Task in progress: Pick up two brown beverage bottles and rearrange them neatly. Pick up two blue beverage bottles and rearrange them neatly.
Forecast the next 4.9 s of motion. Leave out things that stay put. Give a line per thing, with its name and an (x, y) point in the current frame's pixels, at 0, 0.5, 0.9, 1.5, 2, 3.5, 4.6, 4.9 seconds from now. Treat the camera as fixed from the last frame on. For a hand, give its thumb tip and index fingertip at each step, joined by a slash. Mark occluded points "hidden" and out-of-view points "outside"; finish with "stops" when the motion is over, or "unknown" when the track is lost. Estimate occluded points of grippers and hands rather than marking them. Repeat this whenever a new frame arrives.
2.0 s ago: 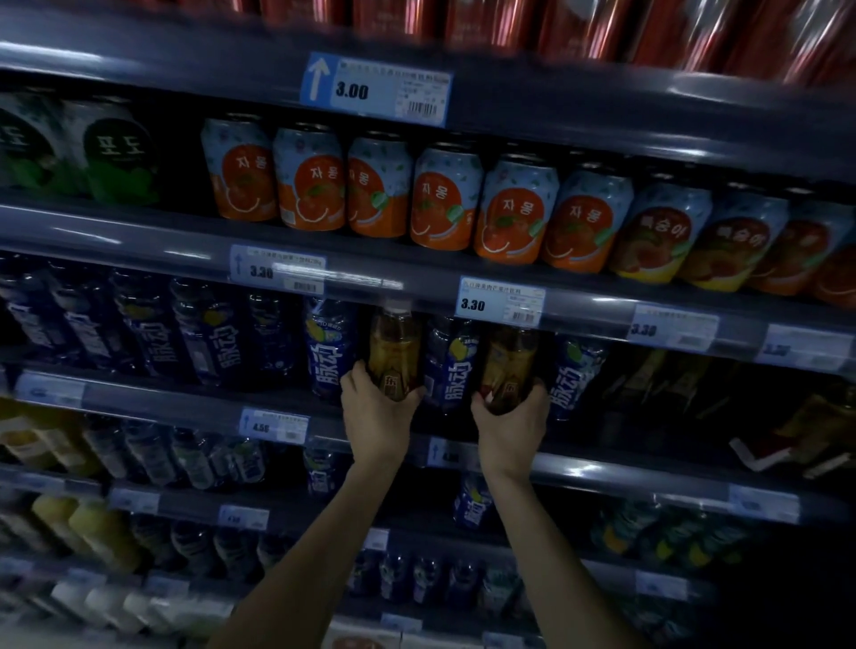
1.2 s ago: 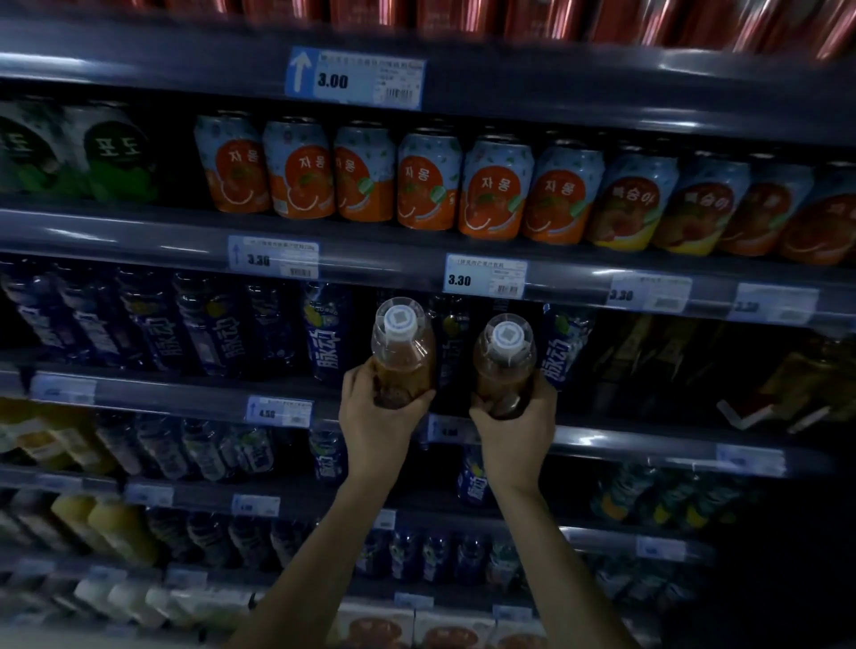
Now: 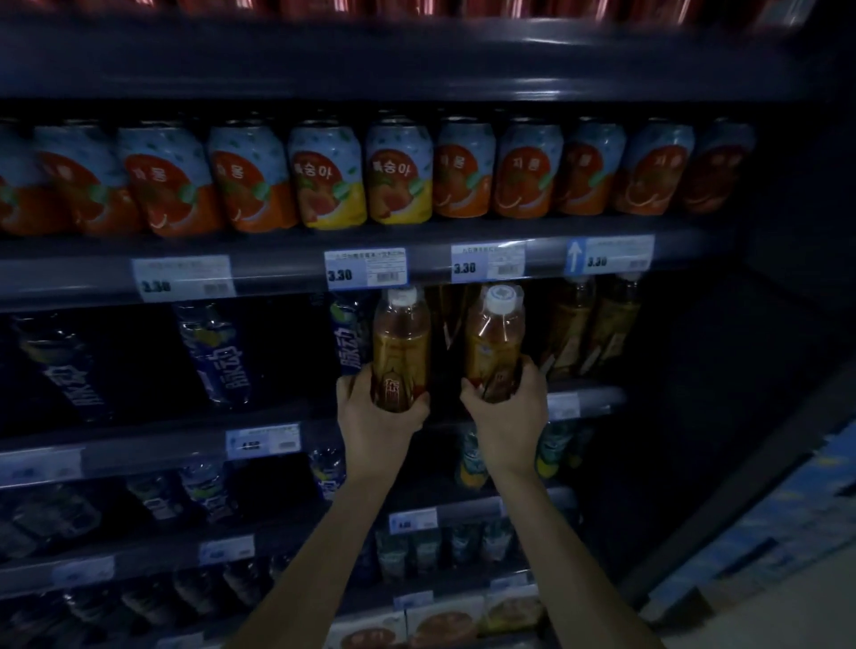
brown tea bottle with white cap: (400, 348) (426, 331) (432, 329) (439, 334) (448, 331) (455, 339) stops
brown tea bottle with white cap: (494, 343) (506, 326) (502, 326) (503, 333) stops
blue bottle with yellow fruit label: (64, 368) (64, 368) (64, 368) (64, 368) (64, 368) (64, 368) (84, 361) (87, 363)
left hand: (428, 391)/(386, 368) (450, 363)/(411, 348) (457, 353)/(404, 334) (464, 364)/(407, 337) (471, 365)/(426, 350) (271, 389)/(243, 372) (94, 389)/(57, 372) (93, 389)/(61, 373)
right hand: (463, 379)/(506, 355) (479, 352)/(521, 332) (477, 354)/(522, 333) (484, 365)/(528, 343) (484, 364)/(524, 343) (323, 401)/(353, 370) (208, 380)/(266, 351) (207, 379)/(259, 354)

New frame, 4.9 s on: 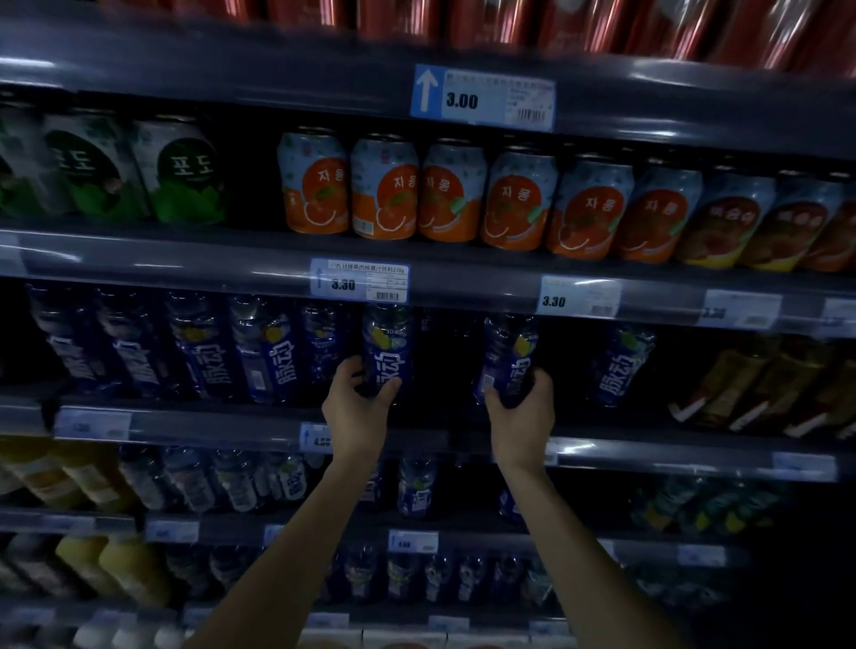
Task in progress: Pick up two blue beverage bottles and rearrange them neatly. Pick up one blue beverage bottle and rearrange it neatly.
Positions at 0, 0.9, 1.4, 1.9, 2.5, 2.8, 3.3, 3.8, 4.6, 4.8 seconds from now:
blue bottle with yellow fruit label: (387, 351) (439, 357) (448, 358) stops
blue bottle with green lime label: (621, 365) (621, 365) (621, 365) (621, 365) (621, 365) (622, 365) (616, 354) (617, 350) (620, 402) (598, 421)
left hand: (395, 376)/(360, 356) (446, 380)/(403, 355) (454, 385)/(410, 361) (452, 388)/(414, 369) (474, 397)/(457, 384) (565, 444)/(544, 410) (582, 433)/(550, 417) (576, 437)/(547, 409) (498, 455)/(475, 426) (473, 472)/(452, 444)
right hand: (488, 382)/(528, 365) (485, 380)/(523, 360) (484, 382)/(526, 361) (486, 387)/(527, 363) (567, 399)/(586, 379) (603, 392)/(634, 377) (594, 375)/(638, 359) (594, 376)/(632, 358) (587, 423)/(640, 396) (566, 453)/(616, 425)

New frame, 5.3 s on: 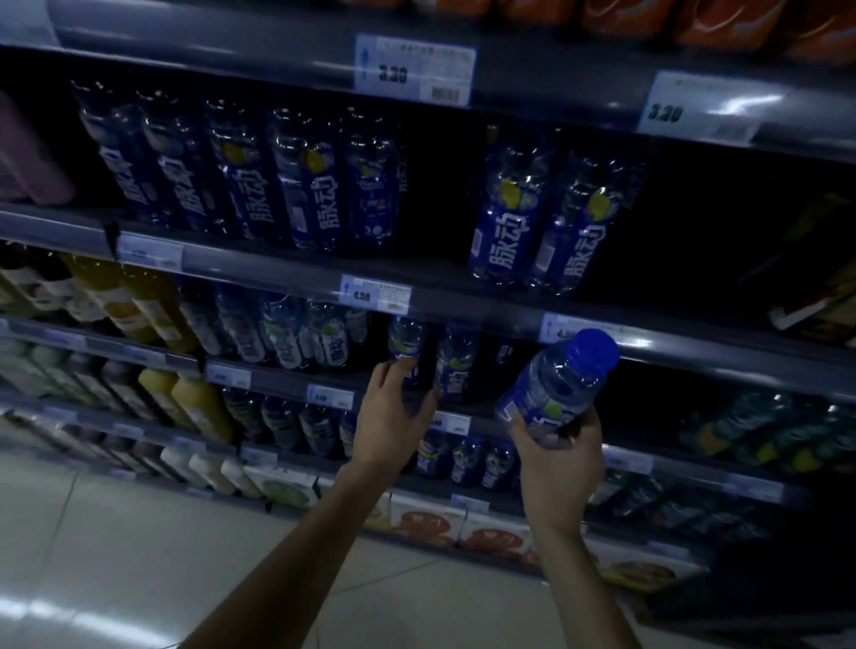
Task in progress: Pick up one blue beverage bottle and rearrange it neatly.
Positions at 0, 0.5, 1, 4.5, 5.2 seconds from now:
blue bottle with green lime label: (556, 384) (504, 402) (501, 372) hidden hidden
blue bottle with yellow fruit label: (570, 389) (570, 389) (570, 389) (581, 389) (615, 409)
left hand: (434, 385)/(415, 355) (424, 400)/(409, 373) (429, 412)/(416, 386) (605, 356)/(598, 321) (576, 353)/(586, 317)
right hand: (513, 412)/(562, 388) (476, 421)/(514, 406) (476, 387)/(508, 379) (551, 402)/(583, 391) (580, 430)/(627, 415)

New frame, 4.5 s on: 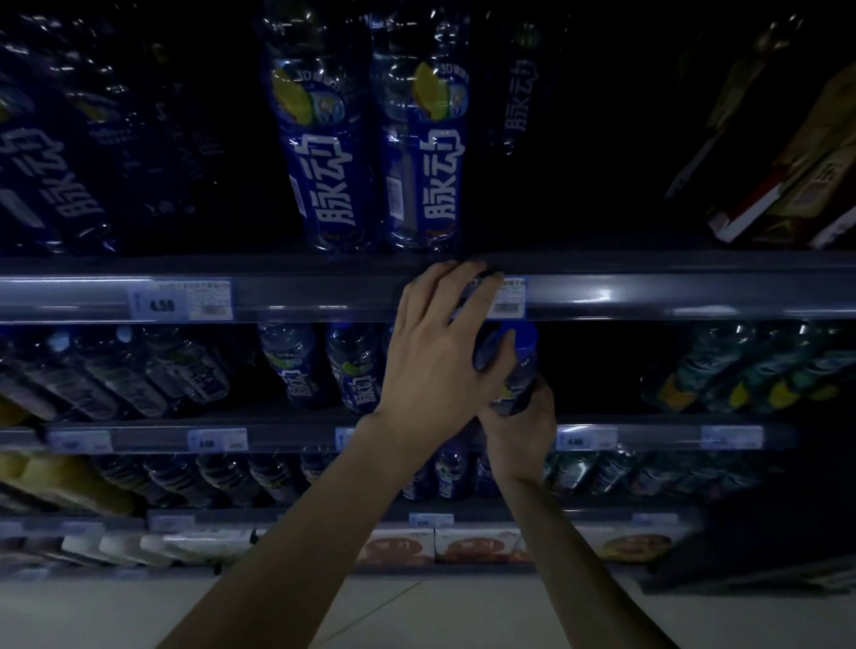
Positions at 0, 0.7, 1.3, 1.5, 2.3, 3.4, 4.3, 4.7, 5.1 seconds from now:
blue bottle with yellow fruit label: (508, 368) (538, 385) (563, 243) (563, 203) (548, 148) (524, 164) (526, 168) stops
left hand: (505, 323)/(490, 277) (468, 327)/(471, 274) (450, 314)/(449, 256) (448, 316)/(444, 263) (461, 314)/(449, 267) (454, 308)/(445, 266) (428, 309)/(419, 264) (430, 305)/(422, 258) (416, 316)/(405, 259)
right hand: (477, 391)/(513, 370) (502, 426)/(559, 393) (516, 293)/(592, 251) (520, 242)/(593, 198) (520, 134)/(585, 104) (492, 170)/(559, 132) (493, 178)/(553, 132) (493, 179)/(555, 137) (489, 190)/(567, 155)

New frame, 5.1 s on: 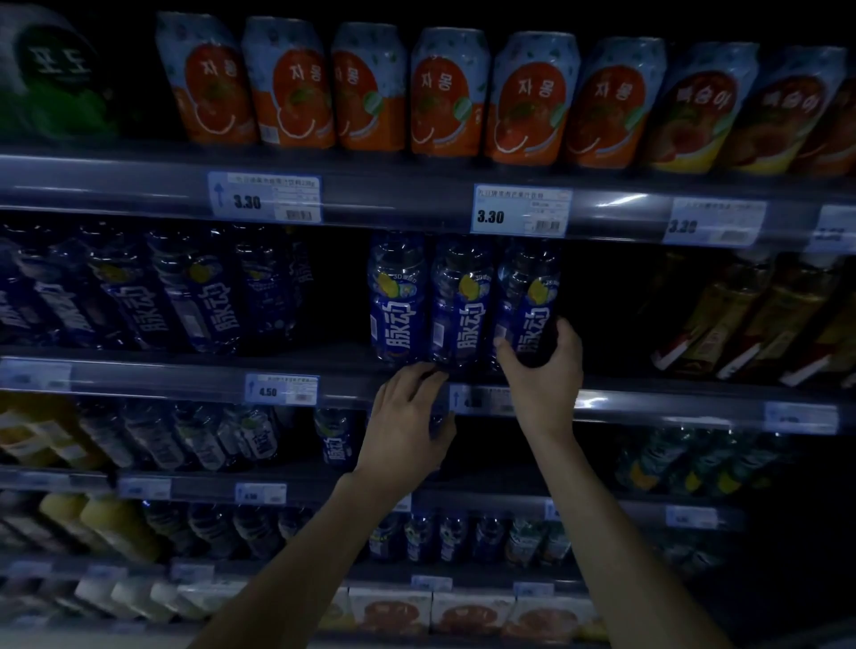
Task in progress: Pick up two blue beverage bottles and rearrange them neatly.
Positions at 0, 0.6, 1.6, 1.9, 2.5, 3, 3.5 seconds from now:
blue bottle with yellow fruit label: (527, 305) (549, 309) stops
left hand: (449, 413)/(443, 373) (375, 443)/(369, 417) (346, 443)/(315, 419) (347, 444)/(313, 422) (353, 451)/(319, 427) (352, 464)/(324, 440) (368, 475)/(331, 446)
right hand: (501, 335)/(551, 312) (423, 440)/(434, 423) (379, 459)/(410, 446) (375, 464)/(408, 451) (376, 460)/(403, 455) (412, 473)/(430, 465) (416, 460)/(446, 449)

